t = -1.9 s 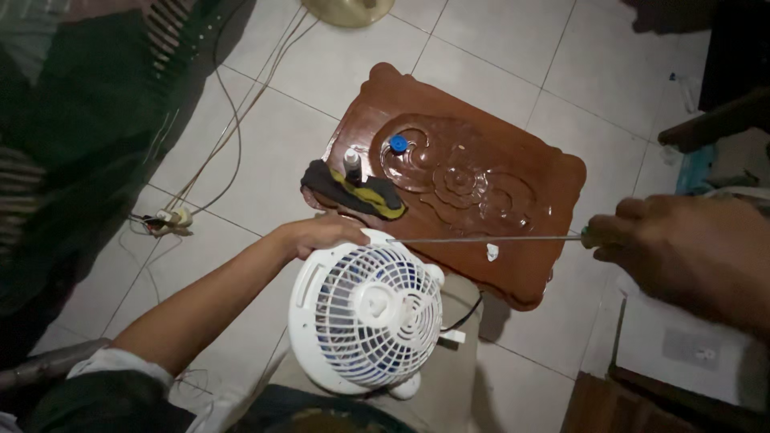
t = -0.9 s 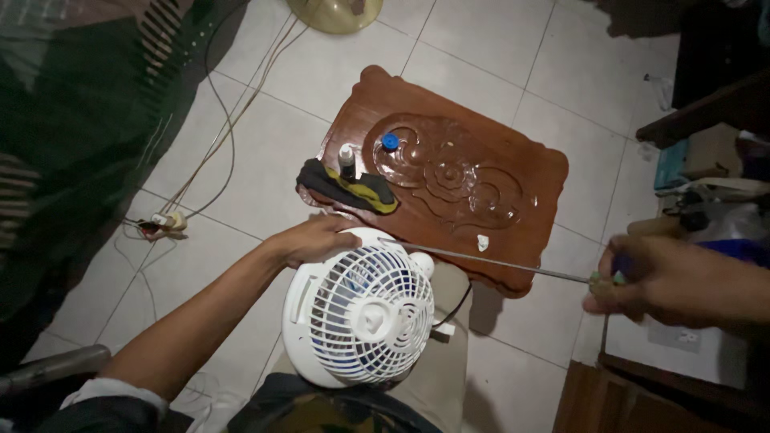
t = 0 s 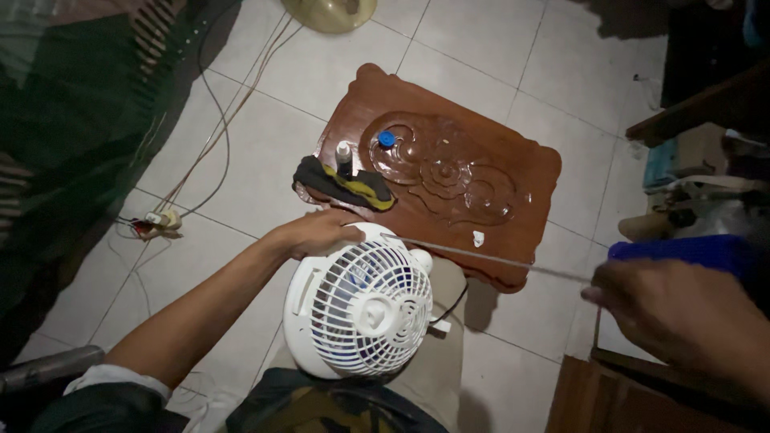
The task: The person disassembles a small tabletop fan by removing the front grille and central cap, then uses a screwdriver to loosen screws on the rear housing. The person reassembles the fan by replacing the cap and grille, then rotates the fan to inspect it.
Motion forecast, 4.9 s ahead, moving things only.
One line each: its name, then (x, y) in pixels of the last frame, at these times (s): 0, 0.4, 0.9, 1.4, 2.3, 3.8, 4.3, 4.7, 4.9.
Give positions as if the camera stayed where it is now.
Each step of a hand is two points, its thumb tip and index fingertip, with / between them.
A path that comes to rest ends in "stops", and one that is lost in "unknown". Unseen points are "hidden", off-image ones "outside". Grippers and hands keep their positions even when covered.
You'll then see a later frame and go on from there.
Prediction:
long screwdriver with green handle: (525, 266) (524, 264) (527, 266) (526, 274) (530, 307) (518, 298) (498, 305) (516, 296) (509, 316)
left hand: (359, 240)/(372, 236) (360, 240)/(374, 234) (365, 242)/(374, 241) (363, 242)/(372, 236) (366, 230)/(372, 238) (359, 230)/(372, 234) (361, 238)/(378, 229) (369, 242)/(385, 225) (372, 236)/(385, 223)
right hand: (601, 302)/(621, 301) (615, 302)/(611, 278) (623, 312)/(630, 290) (595, 314)/(606, 292) (601, 355)/(613, 336) (588, 344)/(600, 319) (580, 340)/(581, 356) (595, 335)/(605, 308) (572, 349)/(572, 361)

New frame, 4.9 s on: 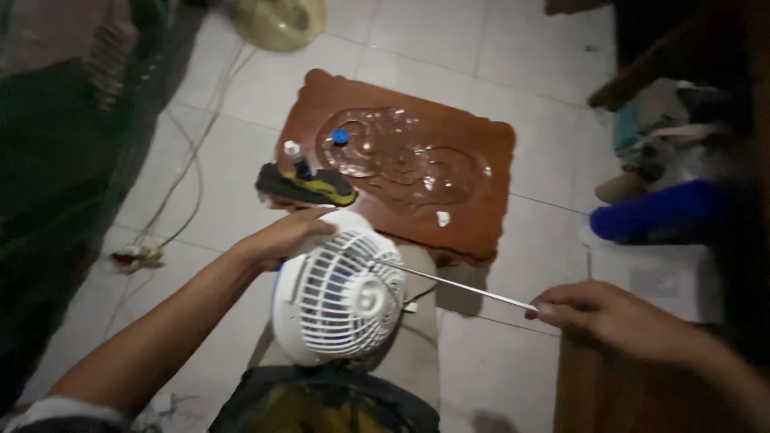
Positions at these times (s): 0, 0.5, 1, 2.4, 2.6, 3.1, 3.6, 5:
long screwdriver with green handle: (469, 289) (476, 284) (480, 273) (488, 282) (480, 288) (523, 293) (481, 339) (475, 328)
left hand: (333, 231)/(348, 218) (336, 224)/(350, 221) (337, 219)/(349, 227) (340, 223)/(350, 230) (342, 222)/(349, 229) (308, 234)/(326, 222) (284, 259)/(300, 227) (302, 250)/(314, 222)
right hand: (530, 310)/(535, 323) (547, 326)/(559, 306) (574, 315)/(568, 280) (559, 323)/(577, 312) (552, 302)/(563, 331) (612, 345)/(613, 319) (572, 386)/(559, 343) (568, 362)/(571, 341)

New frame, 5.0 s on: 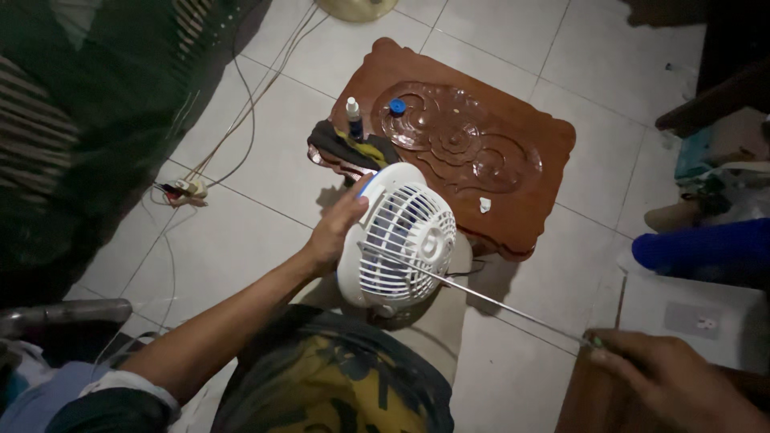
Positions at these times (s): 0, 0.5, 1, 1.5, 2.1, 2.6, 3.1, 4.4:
small white and blue fan: (397, 239) (397, 236) (400, 234) (399, 235) (399, 234) (398, 233) (397, 233) (393, 221)
long screwdriver with green handle: (511, 310) (518, 295) (521, 296) (516, 303) (513, 309) (504, 319) (512, 298) (502, 335)
left hand: (363, 199)/(374, 177) (365, 197)/(374, 177) (368, 188)/(379, 171) (371, 190)/(384, 170) (368, 189)/(379, 171) (367, 190)/(377, 170) (363, 189)/(372, 171) (356, 225)/(356, 202)
right hand: (606, 355)/(611, 338) (633, 358)/(626, 318) (625, 358)/(627, 330) (603, 360)/(607, 342) (598, 360)/(613, 363) (580, 357)/(589, 366) (612, 363)/(614, 331) (585, 395)/(588, 370)

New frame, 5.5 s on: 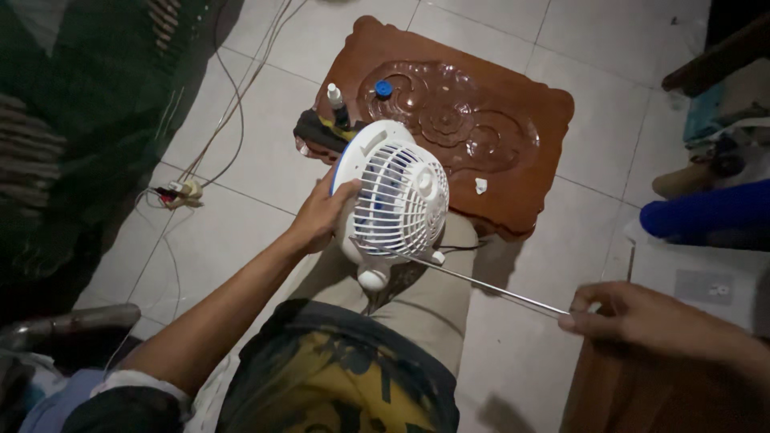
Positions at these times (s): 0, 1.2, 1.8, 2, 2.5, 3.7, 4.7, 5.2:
long screwdriver with green handle: (496, 290) (503, 271) (504, 265) (499, 281) (505, 266) (506, 278) (534, 259) (534, 249)
left hand: (356, 185)/(361, 166) (360, 186)/(354, 159) (362, 183)/(358, 156) (365, 183)/(360, 157) (359, 186)/(356, 159) (356, 186)/(353, 160) (368, 183)/(350, 157) (351, 202)/(338, 161)
right hand: (574, 322)/(594, 334) (577, 305)/(578, 280) (582, 300)/(592, 270) (564, 299)/(578, 319) (599, 304)/(589, 268) (596, 325)/(579, 292) (622, 326)/(629, 297) (600, 317)/(615, 295)

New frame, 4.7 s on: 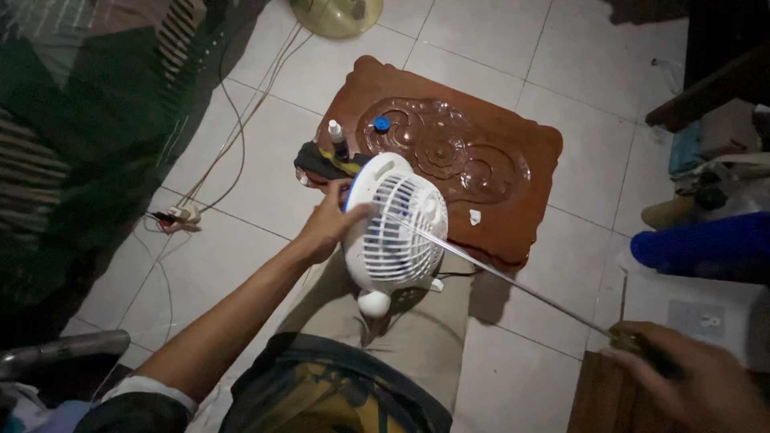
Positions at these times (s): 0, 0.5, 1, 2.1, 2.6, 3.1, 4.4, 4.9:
small white and blue fan: (395, 227) (388, 232) (367, 257) (353, 255) (356, 255) (355, 256) (366, 257) (366, 259)
long screwdriver with green handle: (529, 291) (530, 282) (511, 274) (486, 324) (486, 324) (482, 321) (486, 321) (486, 312)
left hand: (369, 211)/(353, 185) (353, 230)/(341, 190) (324, 288)/(307, 230) (294, 227)/(317, 208) (299, 228)/(316, 205) (299, 228)/(315, 206) (322, 222)/(334, 200) (323, 222)/(336, 200)
right hand: (616, 361)/(622, 332) (595, 352)/(608, 330) (588, 333)/(602, 314) (558, 360)/(570, 326) (567, 370)/(571, 333) (570, 372)/(565, 326) (560, 354)/(580, 354) (599, 379)/(586, 320)

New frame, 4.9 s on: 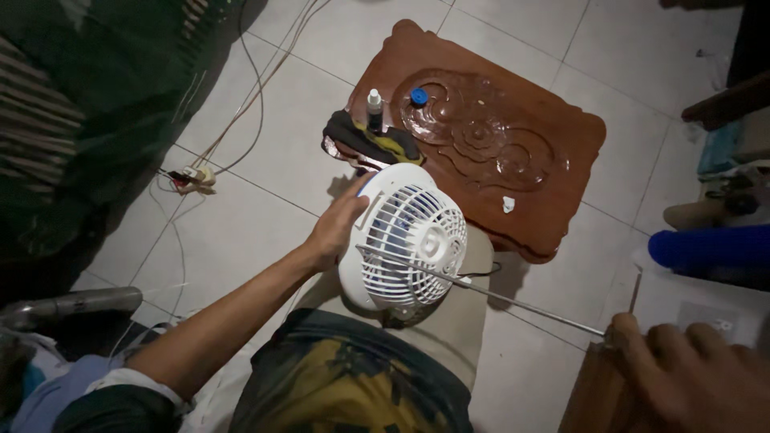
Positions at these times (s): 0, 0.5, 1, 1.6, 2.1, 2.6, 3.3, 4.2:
long screwdriver with green handle: (521, 304) (516, 316) (512, 320) (517, 304) (516, 308) (500, 313) (499, 319) (529, 261)
left hand: (363, 199)/(374, 176) (365, 199)/(375, 177) (365, 199)/(375, 176) (363, 198)/(375, 175) (363, 200)/(373, 177) (360, 201)/(374, 178) (359, 199)/(372, 175) (371, 182)/(382, 181)
right hand: (638, 382)/(628, 322) (618, 376)/(611, 345) (585, 363)/(584, 359) (629, 371)/(617, 321) (638, 369)/(601, 323) (579, 342)/(601, 363) (563, 349)/(577, 370) (603, 317)/(610, 286)

